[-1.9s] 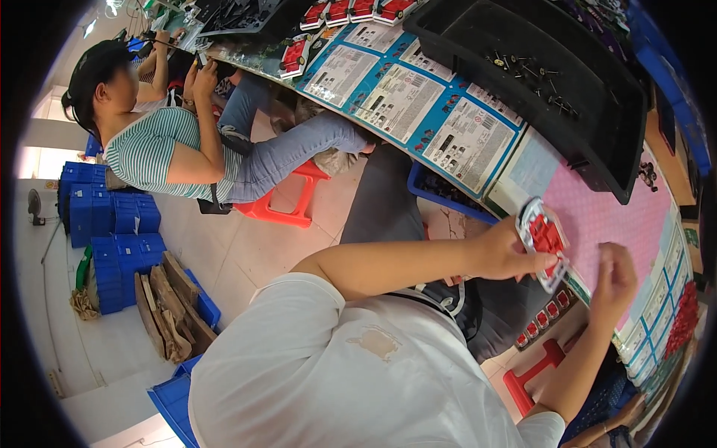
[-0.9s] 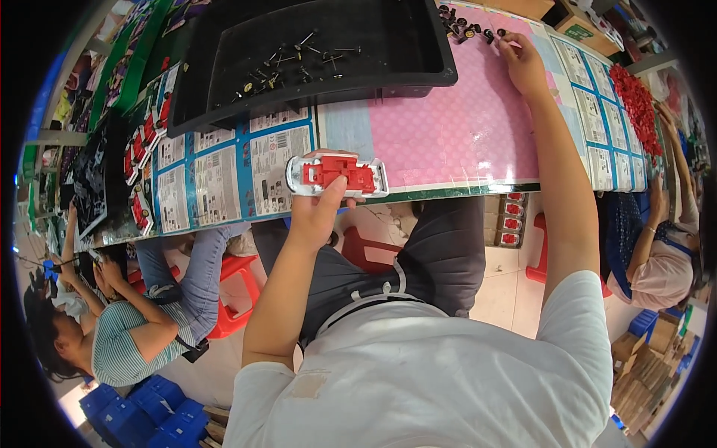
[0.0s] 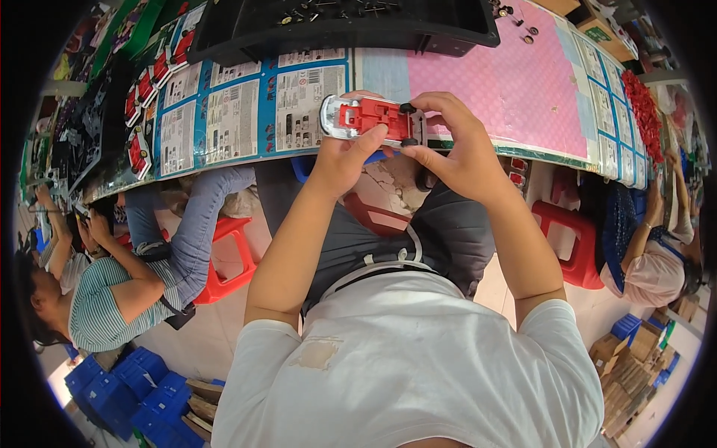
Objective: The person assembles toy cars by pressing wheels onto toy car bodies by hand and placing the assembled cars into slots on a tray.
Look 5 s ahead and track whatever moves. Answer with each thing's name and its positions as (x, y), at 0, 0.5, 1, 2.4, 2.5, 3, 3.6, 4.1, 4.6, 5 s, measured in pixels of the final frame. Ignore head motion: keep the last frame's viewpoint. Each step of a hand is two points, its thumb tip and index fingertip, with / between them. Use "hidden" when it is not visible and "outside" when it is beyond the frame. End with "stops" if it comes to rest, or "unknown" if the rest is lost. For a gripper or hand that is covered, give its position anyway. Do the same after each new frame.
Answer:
red and white toy car body: (373, 120) (370, 123) (378, 122) (178, 133) (171, 130) (152, 143) (149, 147) (161, 141) (257, 149) (253, 152)
axle with two black wheels: (409, 124) (404, 123) (413, 123) hidden hidden hidden hidden hidden (258, 162) (260, 165)
axle with two black wheels: hidden hidden (390, 44) hidden hidden hidden hidden hidden (280, 119) (287, 122)
left hand: (384, 129)/(379, 100) (383, 133)/(377, 103) (405, 146)/(388, 105) (164, 128)/(173, 140) (178, 125)/(172, 145) (166, 147)/(150, 164) (173, 151)/(140, 165) (175, 144)/(156, 157) (274, 175)/(243, 158) (277, 178)/(245, 157)
right hand: (412, 151)/(416, 105) (415, 1)/outside (396, 71)/(409, 54) (512, 86)/(515, 82) (513, 86)/(517, 84) (508, 83)/(513, 83) (508, 85)/(512, 84) (512, 85)/(516, 84) (328, 131)/(291, 95) (313, 134)/(277, 108)

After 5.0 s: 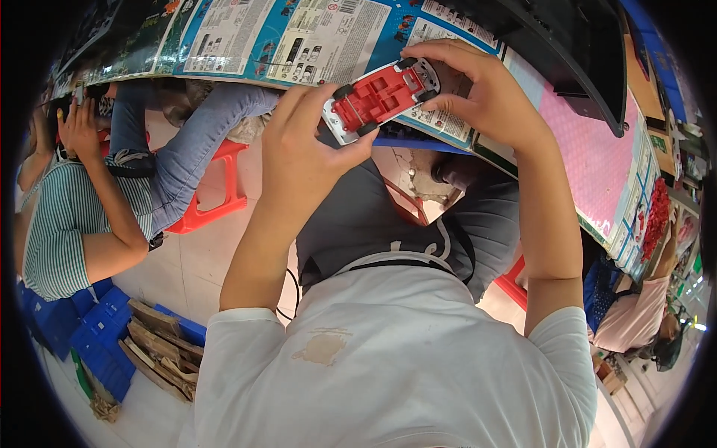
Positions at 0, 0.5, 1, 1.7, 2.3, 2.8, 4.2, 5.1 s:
red and white toy car body: (381, 97) (388, 100) (387, 102) (237, 22) (151, 38) (184, 8) hidden hidden
red and white toy car body: hidden hidden hidden hidden (643, 223) (643, 223) (639, 218) (551, 226)
axle with two black wheels: (355, 110) (356, 109) (348, 111) (222, 44) hidden hidden hidden hidden
axle with two black wheels: (417, 78) (419, 83) (417, 82) outside hidden hidden hidden hidden
axle with two black wheels: (623, 127) (623, 127) (623, 127) (623, 127) (623, 127) (623, 127) (636, 231) hidden
left hand: (366, 135)/(338, 90) (364, 135)/(341, 86) (358, 133)/(337, 85) (244, 52)/(216, 47) (167, 50)/(127, 64) (373, 64)/(367, 41) (333, 57)/(333, 43) (523, 210)/(522, 184)
right hand: (435, 108)/(413, 55) (435, 111)/(417, 61) (471, 122)/(475, 89) (492, 122)/(499, 104) (483, 121)/(489, 102) (617, 136)/(627, 135) (632, 230)/(641, 228) (533, 259)/(566, 225)

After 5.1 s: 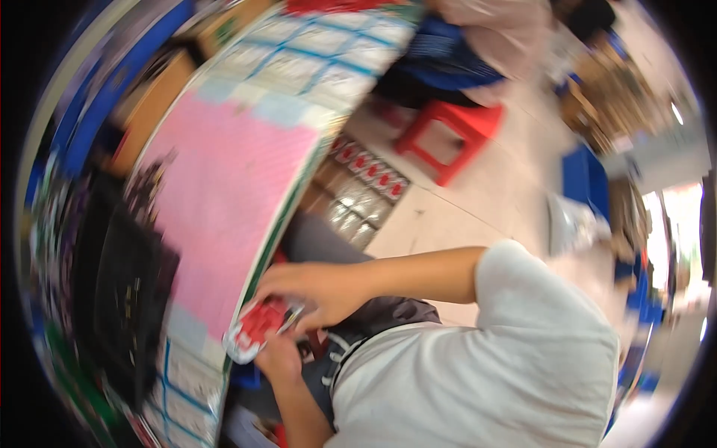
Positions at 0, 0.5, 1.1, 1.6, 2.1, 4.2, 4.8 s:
red and white toy car body: (261, 326) (255, 344) (192, 359) (188, 356) (187, 356) (245, 372) (242, 369)
axle with two black wheels: hidden hidden hidden (202, 341) (201, 336) (268, 342) hidden
axle with two black wheels: hidden hidden hidden (168, 162) (185, 156) (241, 364) (244, 360)
left hand: (266, 327)/(257, 303) (254, 343)/(248, 311) (186, 365)/(188, 344) (191, 368)/(187, 339) (191, 362)/(187, 335) (269, 361)/(263, 343) (289, 355)/(270, 342)
right hand: (300, 334)/(260, 303) (296, 349)/(264, 324) (215, 214)/(216, 195) (173, 174)/(164, 144) (181, 158)/(180, 154) (226, 315)/(197, 282) (257, 380)/(227, 358)

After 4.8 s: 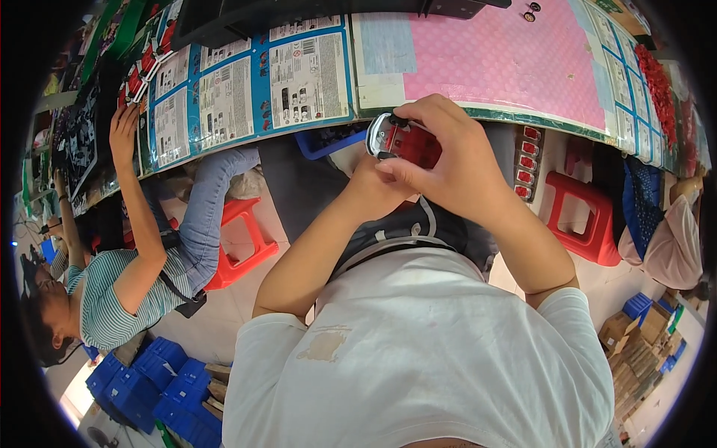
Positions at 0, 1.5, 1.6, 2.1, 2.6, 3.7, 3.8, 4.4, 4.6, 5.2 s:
red and white toy car body: hidden (367, 139) (367, 142) (372, 131) (377, 133) (406, 150) (411, 148) (401, 151) (395, 155) (359, 144)
left hand: (422, 184)/(425, 156) (382, 153)/(374, 118) (383, 158)/(378, 125) (387, 146)/(385, 117) (391, 148)/(392, 123) (426, 179)/(425, 160) (430, 183)/(430, 163) (417, 189)/(419, 165) (415, 190)/(417, 166) (369, 157)/(371, 130)
right hand: (394, 167)/(407, 116) (539, 28)/(561, 25) (531, 22)/(548, 17) outside outside (414, 172)/(419, 110) (399, 176)/(405, 119) (384, 178)/(393, 122) (378, 186)/(387, 128) (464, 89)/(476, 79)

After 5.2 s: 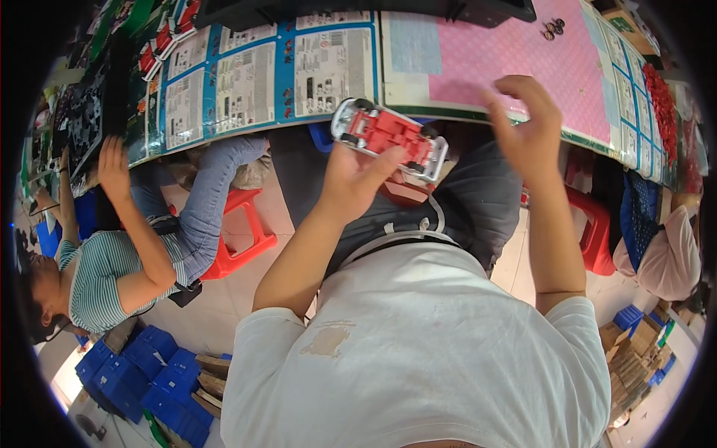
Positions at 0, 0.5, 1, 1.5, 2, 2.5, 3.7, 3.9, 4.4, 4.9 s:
red and white toy car body: (389, 139) (174, 92) (147, 89) (147, 83) (147, 83) (147, 83) hidden hidden hidden hidden
left hand: (398, 152)/(399, 127) (172, 99)/(181, 96) (137, 86)/(147, 85) (140, 105)/(143, 114) (168, 110)/(160, 112) (229, 70)/(223, 71) (253, 61)/(238, 74) (246, 64)/(228, 77) (230, 62)/(211, 63) (211, 66)/(208, 72)
right hand: (490, 97)/(502, 89) (556, 69)/(559, 75) (556, 72)/(557, 75) (556, 69)/(559, 74) (544, 63)/(548, 66) (546, 67)/(550, 68) (496, 212)/(494, 216) (510, 201)/(511, 207) (507, 191)/(514, 197) (514, 199)/(520, 201)

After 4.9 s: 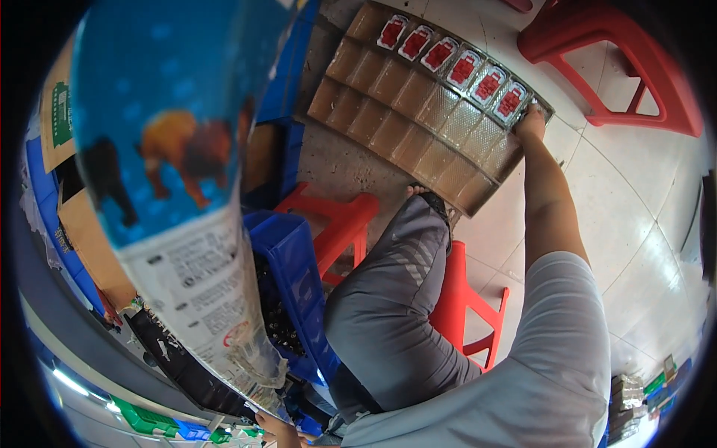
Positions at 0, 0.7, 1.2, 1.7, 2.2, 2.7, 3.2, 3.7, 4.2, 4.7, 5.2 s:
red and white toy car body: (536, 112) (139, 381) (160, 337) stops
red and white toy car body: (510, 102) (510, 102) (510, 102) (510, 102) (511, 99) (547, 241) (124, 247) (118, 257) stops
red and white toy car body: (487, 85) (487, 85) (487, 85) (487, 85) (487, 85) (487, 85) (487, 85) (487, 85) (479, 83) (484, 83) (505, 235)
left hand: (258, 410)/(261, 404) (267, 396)/(275, 398) (271, 396)/(276, 397) (261, 411)/(267, 410) (260, 410)/(262, 409) (277, 404)/(277, 402) (273, 396)/(274, 394) (268, 406)/(273, 407) (263, 419)/(259, 412) (264, 417)/(263, 411) (271, 400)/(276, 401)
right hand: (518, 121)/(525, 109) (208, 396)/(158, 398) (340, 400)/(317, 419) (510, 147)/(516, 140) (503, 99)/(521, 100) (529, 260)/(579, 170) (111, 207)/(91, 165) (493, 133)/(500, 128) (467, 92)/(480, 83) (476, 93)/(495, 77) (479, 269)/(541, 131)

